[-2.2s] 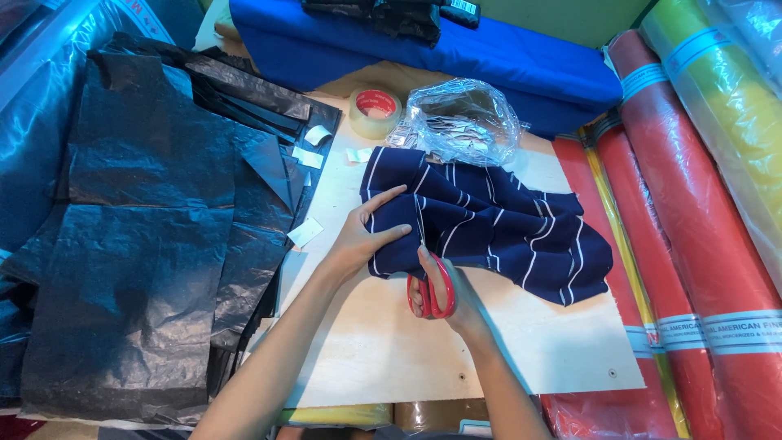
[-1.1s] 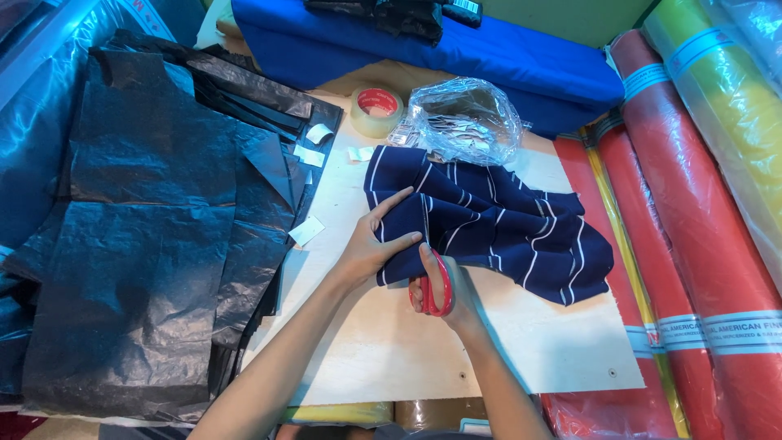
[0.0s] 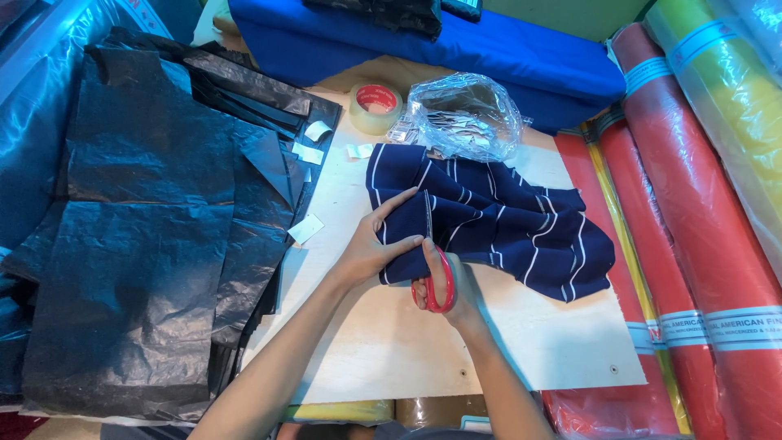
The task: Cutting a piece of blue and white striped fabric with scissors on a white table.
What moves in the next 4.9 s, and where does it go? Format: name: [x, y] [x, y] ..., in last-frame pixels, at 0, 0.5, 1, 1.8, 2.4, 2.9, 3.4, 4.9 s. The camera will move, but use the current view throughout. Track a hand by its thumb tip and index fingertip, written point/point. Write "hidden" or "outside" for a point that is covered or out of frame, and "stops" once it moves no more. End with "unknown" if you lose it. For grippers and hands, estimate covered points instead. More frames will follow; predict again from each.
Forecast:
red-handled scissors: [433, 255] [438, 251] [467, 237] [466, 234] [480, 230] [472, 239] [432, 254] [429, 251]
left hand: [422, 240]/[416, 188] [398, 218]/[372, 164] [414, 230]/[417, 204] [397, 212]/[368, 172] [412, 214]/[414, 192] [403, 209]/[400, 187] [392, 203]/[388, 176] [410, 224]/[400, 181]
right hand: [423, 239]/[418, 285] [439, 236]/[422, 274] [443, 227]/[437, 241] [427, 239]/[444, 237] [445, 229]/[461, 234] [444, 234]/[456, 245] [429, 247]/[421, 278] [420, 242]/[410, 274]

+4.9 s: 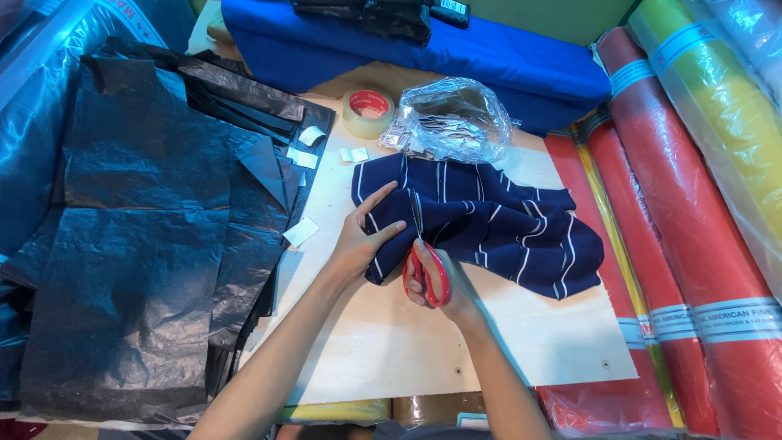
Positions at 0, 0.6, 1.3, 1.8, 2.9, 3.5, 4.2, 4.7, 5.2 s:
red-handled scissors: [422, 252] [421, 252] [420, 252] [419, 252] [421, 252] [423, 252] [423, 253] [421, 250] [447, 233]
left hand: [402, 225]/[392, 183] [401, 225]/[391, 183] [398, 220]/[388, 184] [394, 221]/[394, 186] [393, 224]/[390, 179] [397, 231]/[393, 181] [397, 234]/[391, 180] [387, 205]/[384, 181] [385, 210]/[374, 183]
right hand: [413, 243]/[404, 275] [410, 241]/[402, 276] [412, 241]/[403, 276] [414, 243]/[403, 279] [416, 245]/[405, 279] [412, 242]/[408, 277] [412, 242]/[409, 276] [413, 239]/[411, 277] [443, 224]/[434, 250]

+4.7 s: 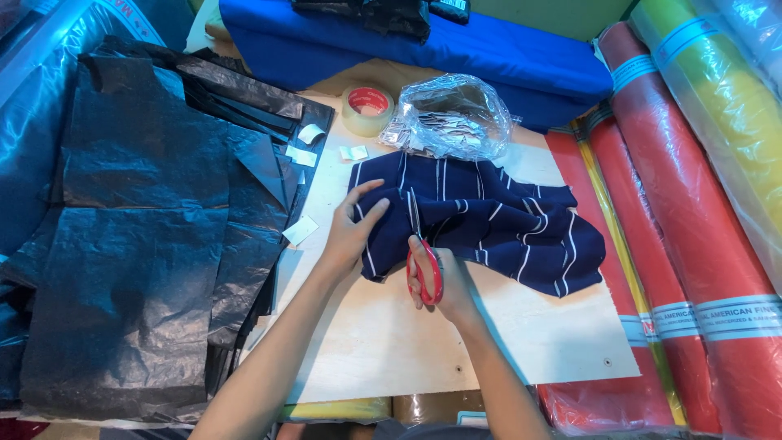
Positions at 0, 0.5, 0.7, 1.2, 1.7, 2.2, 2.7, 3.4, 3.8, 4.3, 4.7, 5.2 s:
red-handled scissors: [420, 248] [447, 231] [454, 227] [471, 224] [468, 224] [477, 220] [511, 226] [446, 228] [451, 227] [469, 226] [445, 231] [449, 231]
left hand: [386, 203]/[383, 179] [385, 208]/[374, 181] [388, 232]/[381, 189] [411, 233]/[407, 212] [368, 193]/[356, 172] [358, 205]/[365, 165] [366, 211]/[353, 172] [388, 200]/[387, 190] [404, 215]/[415, 222] [401, 225]/[402, 208] [412, 234]/[382, 197] [401, 225]/[377, 194]
right hand: [413, 237]/[410, 276] [442, 222]/[434, 248] [445, 220]/[440, 240] [438, 220]/[449, 222] [434, 234]/[444, 221] [443, 228]/[454, 222] [488, 213]/[490, 224] [430, 223]/[437, 234] [417, 233]/[434, 231] [434, 226]/[448, 235] [416, 240]/[432, 235] [421, 239]/[433, 239]

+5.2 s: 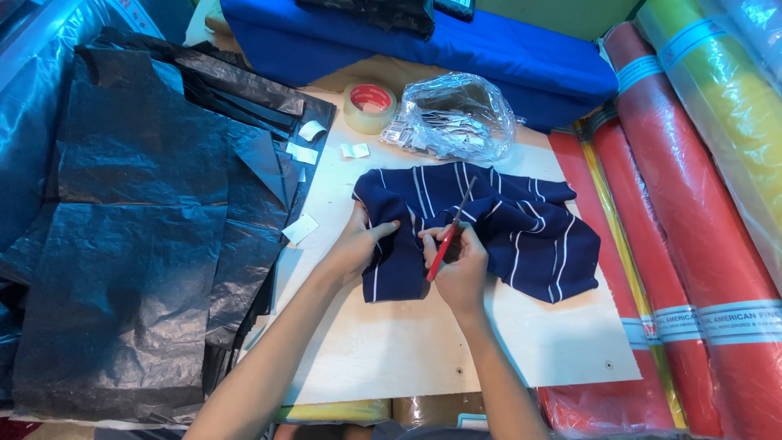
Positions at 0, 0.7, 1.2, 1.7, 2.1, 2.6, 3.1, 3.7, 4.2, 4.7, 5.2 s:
red-handled scissors: [451, 231] [440, 235] [437, 234] [445, 233] [449, 235] [452, 235] [456, 231] [467, 227] [456, 229] [424, 254] [425, 252]
left hand: [402, 224]/[378, 192] [417, 240]/[385, 194] [404, 232]/[381, 199] [425, 239]/[359, 187] [412, 229]/[353, 192] [406, 224]/[354, 191] [403, 219]/[355, 189] [407, 219]/[356, 189] [401, 218]/[349, 185] [386, 202]/[354, 179] [392, 215]/[354, 177]
right hand: [423, 238]/[435, 238] [412, 246]/[431, 231] [412, 250]/[429, 228] [420, 238]/[434, 233] [423, 232]/[437, 238] [426, 231]/[438, 236] [423, 235]/[439, 237] [425, 232]/[444, 227] [430, 233]/[435, 242] [418, 248]/[414, 279] [419, 247]/[411, 276]

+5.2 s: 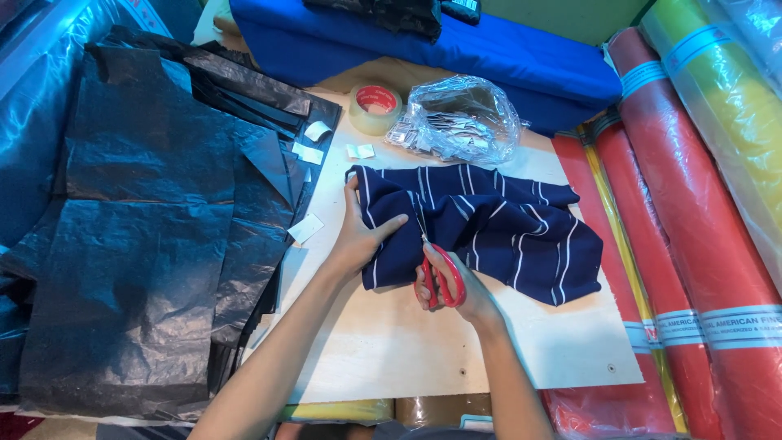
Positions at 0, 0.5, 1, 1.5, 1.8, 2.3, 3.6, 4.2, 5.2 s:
left hand: [398, 216]/[360, 177] [409, 226]/[365, 177] [408, 226]/[363, 177] [406, 228]/[365, 176] [407, 223]/[367, 174] [389, 195]/[379, 188] [375, 212]/[377, 186] [386, 206]/[364, 179] [388, 208]/[381, 176]
right hand: [424, 248]/[415, 277] [419, 248]/[416, 277] [419, 249]/[417, 276] [417, 249]/[417, 276] [417, 246]/[419, 281] [432, 243]/[422, 279] [445, 229]/[423, 260] [436, 242]/[419, 286] [436, 239]/[418, 278]

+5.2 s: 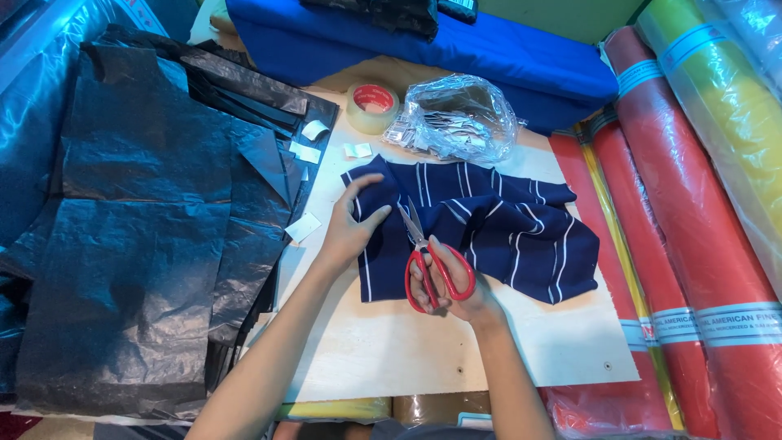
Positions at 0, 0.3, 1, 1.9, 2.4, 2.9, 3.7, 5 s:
red-handled scissors: [426, 254] [428, 257] [427, 253] [418, 250] [420, 252] [437, 240] [471, 225] [468, 229]
left hand: [386, 206]/[380, 174] [386, 209]/[379, 176] [392, 209]/[382, 174] [391, 208]/[377, 172] [391, 210]/[378, 171] [386, 201]/[376, 174] [362, 217]/[359, 155] [385, 229]/[373, 189]
right hand: [434, 237]/[416, 276] [433, 239]/[418, 281] [437, 236]/[417, 277] [417, 239]/[410, 277] [422, 239]/[412, 276] [448, 229]/[425, 262] [467, 218]/[450, 219] [468, 222]/[441, 231]

